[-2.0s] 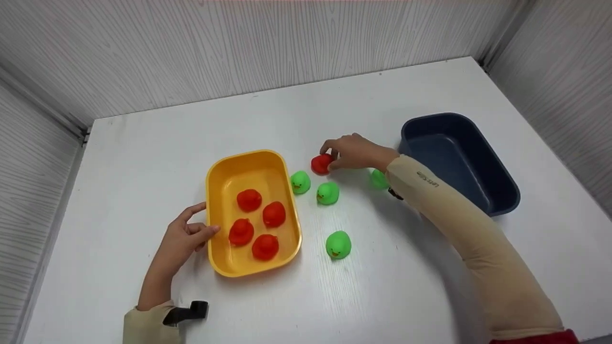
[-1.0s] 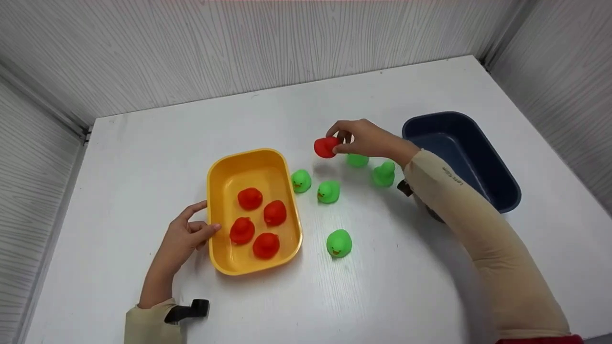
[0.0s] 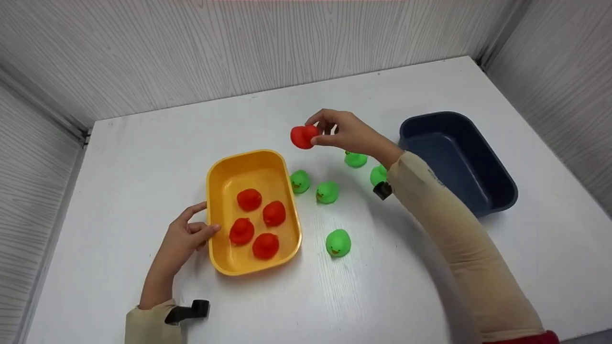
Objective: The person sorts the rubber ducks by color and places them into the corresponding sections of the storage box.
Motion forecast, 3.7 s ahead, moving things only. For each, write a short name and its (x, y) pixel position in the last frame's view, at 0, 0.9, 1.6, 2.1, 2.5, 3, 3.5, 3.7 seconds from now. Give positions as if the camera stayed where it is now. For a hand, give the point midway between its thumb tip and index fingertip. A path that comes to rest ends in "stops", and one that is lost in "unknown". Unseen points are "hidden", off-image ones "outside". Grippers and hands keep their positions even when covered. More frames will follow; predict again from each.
red rubber duck: (304, 137) (266, 164) (264, 176) (265, 183) stops
left hand: (212, 210) (212, 209) (212, 210) (212, 210) (212, 209) (212, 209) (205, 202) (200, 199)
right hand: (306, 131) (268, 159) (263, 171) (263, 177) (265, 170) (276, 157) (319, 138) (334, 134)

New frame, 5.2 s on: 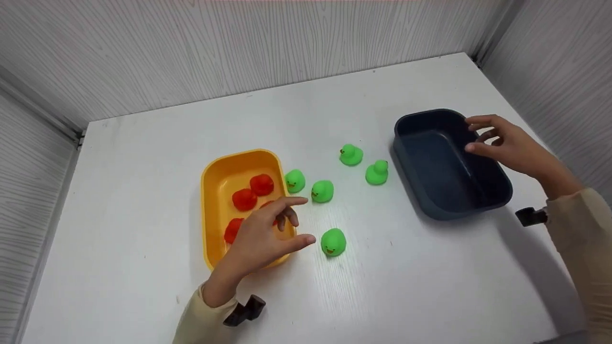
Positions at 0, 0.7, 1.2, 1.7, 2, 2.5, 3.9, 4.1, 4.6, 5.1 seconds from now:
green rubber duck: (333, 242) (333, 242) (333, 242) (335, 242) (335, 241) (349, 231) (445, 179) (452, 178) (457, 184) (448, 191)
left hand: (308, 216) (338, 235) (338, 238) (332, 238) (331, 237) (343, 228) (443, 177) (450, 175) (455, 182) (447, 187)
right hand: (462, 130) (488, 153) (486, 161) stops

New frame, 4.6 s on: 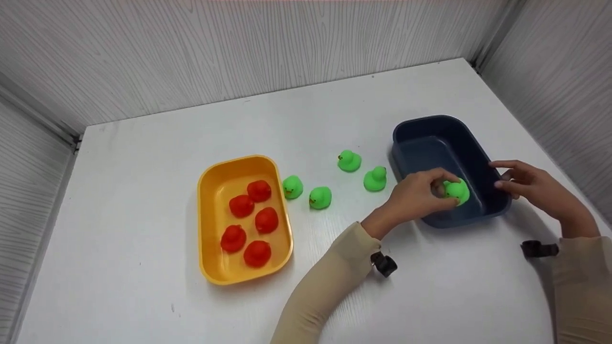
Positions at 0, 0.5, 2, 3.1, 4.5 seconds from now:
green rubber duck: (456, 192) (447, 198) (445, 205) (439, 206) (439, 206)
left hand: (454, 189) (446, 195) (447, 197) (392, 157) (376, 167)

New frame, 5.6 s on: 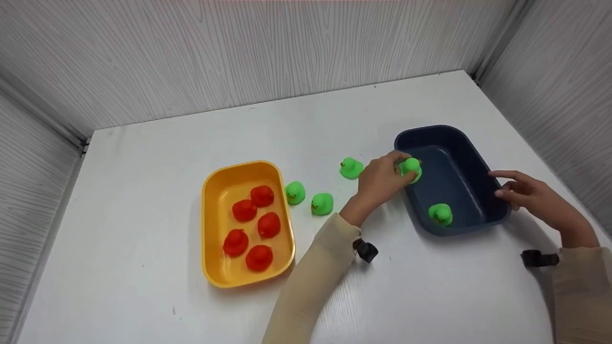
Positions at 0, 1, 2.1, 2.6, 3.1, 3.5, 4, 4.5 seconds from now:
green rubber duck: (410, 170) (431, 181) (425, 183) stops
left hand: (409, 161) (432, 172) (423, 177) (425, 172) (392, 154) (370, 144) (352, 148) (347, 154)

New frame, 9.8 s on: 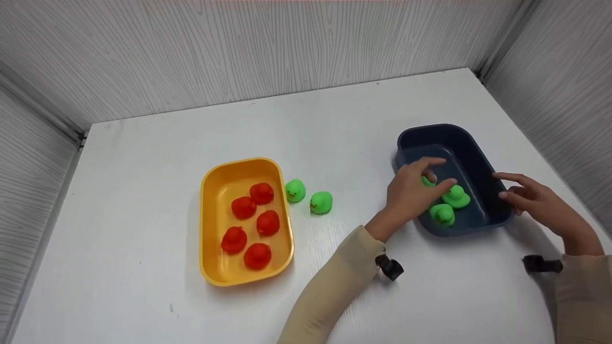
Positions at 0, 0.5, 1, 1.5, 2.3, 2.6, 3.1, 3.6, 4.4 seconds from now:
green rubber duck: (320, 203) (320, 203) (320, 203) (320, 203) (320, 203) (320, 203) (322, 202) (324, 205) (342, 194)
left hand: (446, 167) (420, 165) (396, 168) (354, 168) (325, 188) (321, 192) (316, 194) (314, 196) (331, 185)

